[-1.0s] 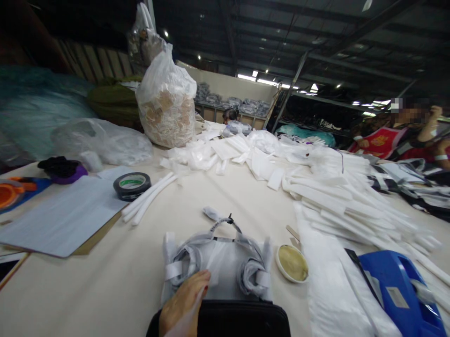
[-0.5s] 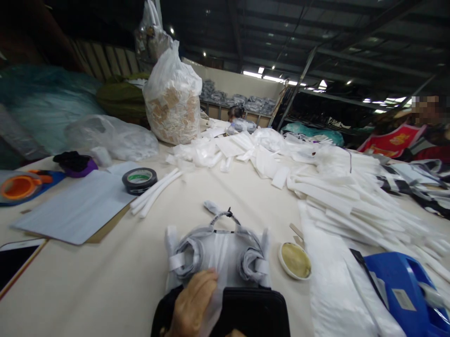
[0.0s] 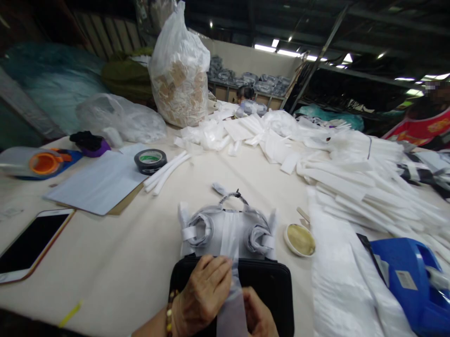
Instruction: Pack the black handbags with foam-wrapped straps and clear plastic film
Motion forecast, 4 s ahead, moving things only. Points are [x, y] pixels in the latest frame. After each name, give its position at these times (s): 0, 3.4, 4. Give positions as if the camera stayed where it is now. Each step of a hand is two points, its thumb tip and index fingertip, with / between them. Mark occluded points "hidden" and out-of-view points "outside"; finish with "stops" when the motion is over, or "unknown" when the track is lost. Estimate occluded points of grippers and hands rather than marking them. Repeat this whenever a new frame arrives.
left hand: [225, 285]/[234, 276] [229, 335]/[236, 322] outside/[234, 329]
right hand: [225, 325]/[227, 300] outside outside

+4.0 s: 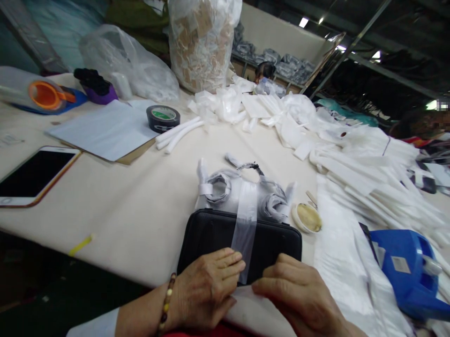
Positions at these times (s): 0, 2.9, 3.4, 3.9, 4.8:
clear plastic film strip: [243, 248] [238, 290] [241, 281] [242, 262] [241, 241]
left hand: [237, 303]/[246, 281] [224, 289]/[240, 281] [225, 292]/[240, 283] [232, 295]/[240, 282] [231, 274]/[245, 258]

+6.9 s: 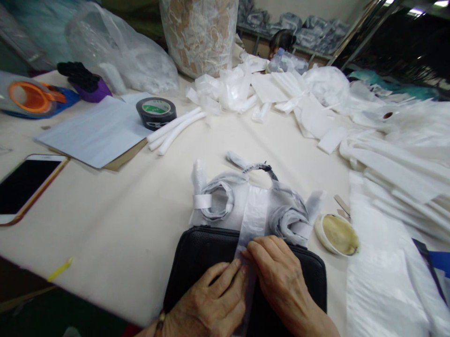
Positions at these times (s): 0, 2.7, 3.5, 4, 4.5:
right hand: [247, 252]/[248, 264] outside [255, 247]/[251, 252] [248, 254]/[254, 242] unknown

